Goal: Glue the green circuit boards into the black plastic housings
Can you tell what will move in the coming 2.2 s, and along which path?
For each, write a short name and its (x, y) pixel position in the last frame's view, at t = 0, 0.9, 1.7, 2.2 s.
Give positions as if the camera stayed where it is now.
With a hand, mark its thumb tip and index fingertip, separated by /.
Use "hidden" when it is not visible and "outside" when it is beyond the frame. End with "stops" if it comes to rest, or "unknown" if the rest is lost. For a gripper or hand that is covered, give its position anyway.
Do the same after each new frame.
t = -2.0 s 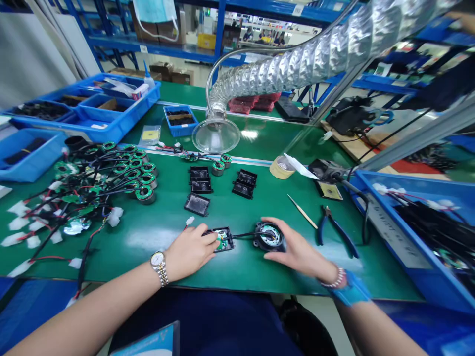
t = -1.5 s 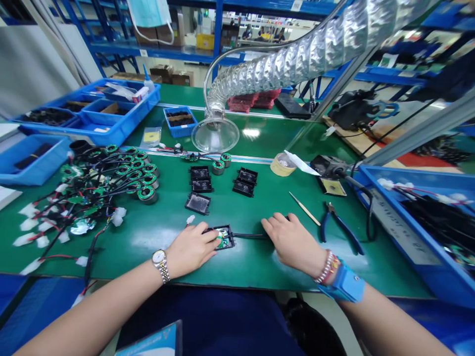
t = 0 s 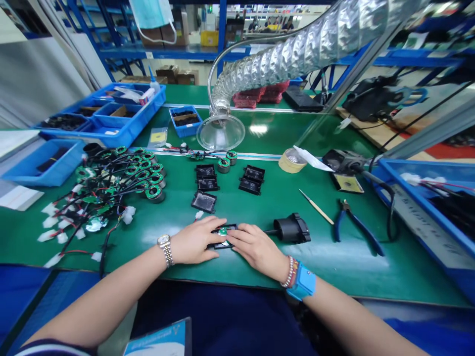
left hand: (216, 249)/(225, 238) (210, 235)/(208, 241) (204, 248)/(206, 234) unknown
right hand: (233, 245)/(225, 239) (227, 247)/(218, 236) (266, 252)/(252, 222) (291, 243)/(284, 211)

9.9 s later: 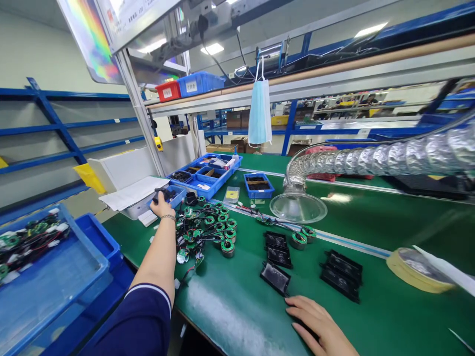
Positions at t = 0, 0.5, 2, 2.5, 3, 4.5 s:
round black socket wired to green circuit board: (162, 195) (156, 173) outside outside outside outside
left hand: (158, 186)/(160, 192) (153, 162)/(150, 168) (259, 325)/(268, 323) (298, 350)/outside (293, 354)/outside (285, 337)/outside
right hand: (290, 323)/(282, 309) (290, 324)/(284, 311) outside/(353, 335) outside/(384, 333) outside/(302, 342) (323, 297)/(326, 310)

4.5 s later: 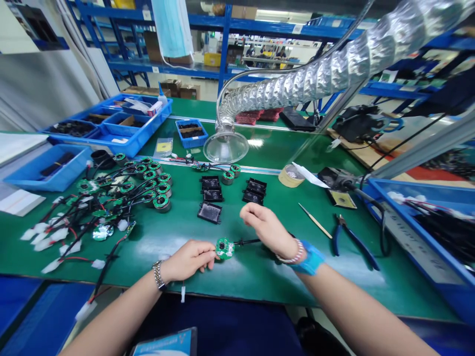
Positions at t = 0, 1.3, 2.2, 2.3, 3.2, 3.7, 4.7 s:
round black socket wired to green circuit board: (273, 245) (281, 251) (287, 247) (285, 248) (276, 238) (276, 241) (274, 243)
black rectangular plastic housing: (253, 197) (236, 233) (237, 244) stops
black rectangular plastic housing: (256, 186) (232, 213) (236, 214) stops
white glue tube: (310, 176) (310, 176) (313, 172) (315, 169) (303, 263) (290, 275) (283, 289)
left hand: (218, 251)/(213, 265) (219, 254)/(213, 258) (223, 238)/(216, 241) (223, 241)/(216, 244) (221, 254)/(215, 259) stops
right hand: (243, 212)/(245, 220) (237, 221)/(233, 222) (333, 167)/(319, 166) (339, 171)/(323, 168) (291, 252)/(271, 235) (284, 270)/(263, 249) (279, 294)/(259, 267)

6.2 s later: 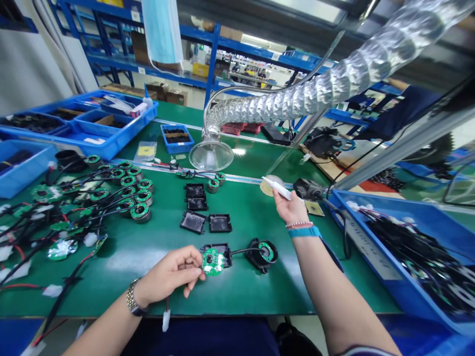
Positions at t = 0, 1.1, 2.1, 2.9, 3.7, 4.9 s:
round black socket wired to green circuit board: (262, 254) (272, 248) (269, 249) (269, 245) (269, 246) (274, 245)
left hand: (203, 268)/(199, 269) (205, 247)/(212, 252) (210, 271)/(216, 263) (210, 272)/(215, 263) (194, 243)/(194, 246) (201, 265)/(203, 250)
right hand: (293, 191)/(284, 184) (247, 255)/(240, 252) (236, 253)/(232, 254) (226, 267)/(221, 259) (223, 263)/(218, 262) (238, 264)/(230, 240)

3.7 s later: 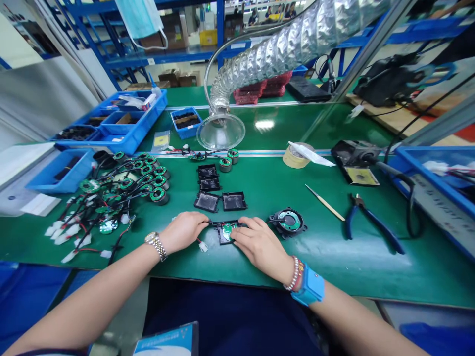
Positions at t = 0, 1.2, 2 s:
black rectangular plastic housing: (229, 233) (232, 233) (242, 243)
left hand: (207, 221)/(208, 224) (214, 241)/(216, 227) (243, 256)/(239, 224)
right hand: (235, 239)/(231, 238) (247, 239)/(238, 216) (290, 233)/(280, 209)

